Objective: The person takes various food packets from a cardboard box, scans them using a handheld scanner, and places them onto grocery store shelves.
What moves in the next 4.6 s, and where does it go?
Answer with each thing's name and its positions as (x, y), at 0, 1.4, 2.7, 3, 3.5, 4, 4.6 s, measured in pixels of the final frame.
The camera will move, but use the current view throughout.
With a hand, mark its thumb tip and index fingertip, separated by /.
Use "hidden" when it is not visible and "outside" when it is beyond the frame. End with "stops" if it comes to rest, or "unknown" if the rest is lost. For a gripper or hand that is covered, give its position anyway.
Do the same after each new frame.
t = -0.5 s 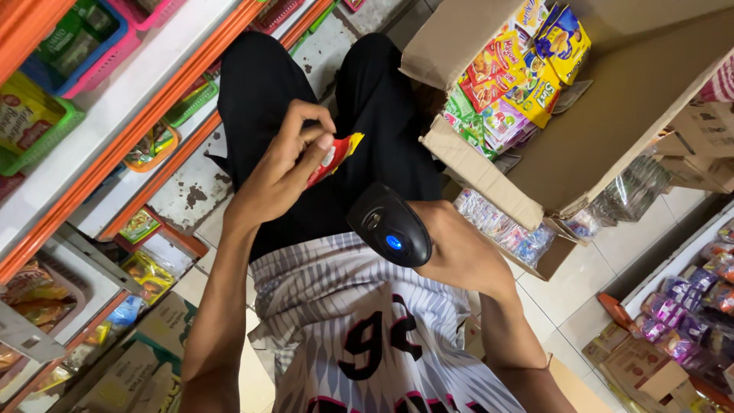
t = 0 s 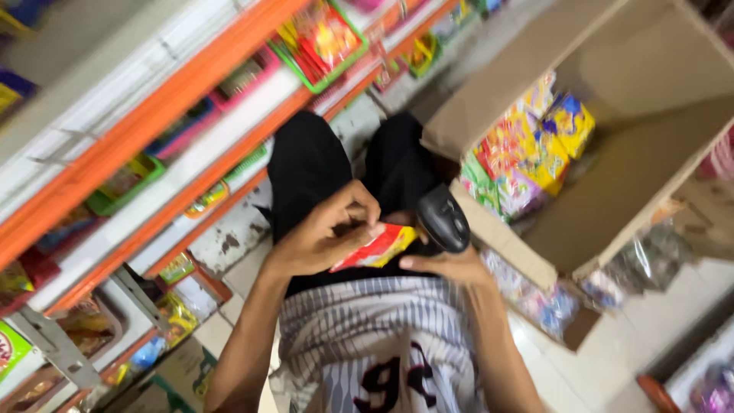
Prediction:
black handheld barcode scanner: (443, 220) (355, 62) (345, 68) (390, 115) (501, 203) (586, 266) (570, 259)
red and yellow food packet: (376, 247) (323, 81) hidden (341, 66) stops
red and yellow food packet: (505, 140) (505, 140) (505, 140) (505, 140) (505, 140) (549, 141) (501, 177)
left hand: (373, 229)/(365, 218) (329, 100)/(295, 73) (344, 115)/(312, 68) (347, 94)/(308, 62) (445, 126)/(443, 78) (531, 176)/(549, 143) (481, 188)/(489, 170)
right hand: (400, 258)/(407, 222) (339, 76)/(350, 73) (332, 71)/(342, 54) (367, 121)/(379, 116) (473, 197)/(463, 201) (558, 249)/(556, 256) (550, 243)/(555, 248)

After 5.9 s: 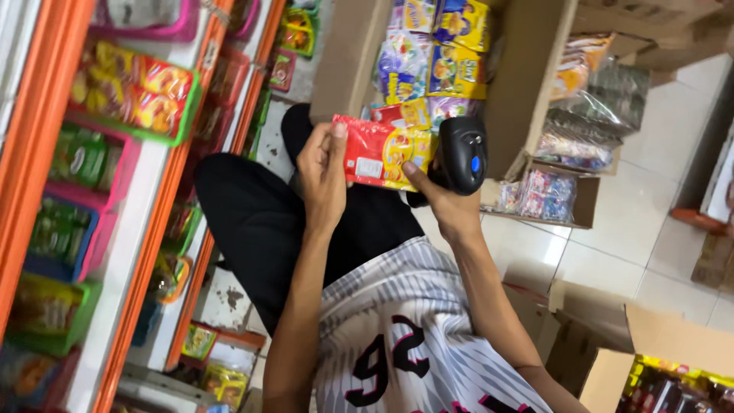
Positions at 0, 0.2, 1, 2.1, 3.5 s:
black handheld barcode scanner: (462, 155) (443, 170) (363, 250) (359, 257) (271, 145)
red and yellow food packet: (383, 154) (364, 174) (331, 195) (334, 209) (232, 198)
left hand: (340, 126)/(353, 134) (311, 153)/(321, 170) (293, 196)/(316, 186) (302, 219)/(324, 201) (224, 238)/(188, 213)
right hand: (409, 169)/(431, 165) (389, 187)/(410, 184) (373, 265)/(367, 239) (374, 270)/(362, 242) (248, 179)/(260, 165)

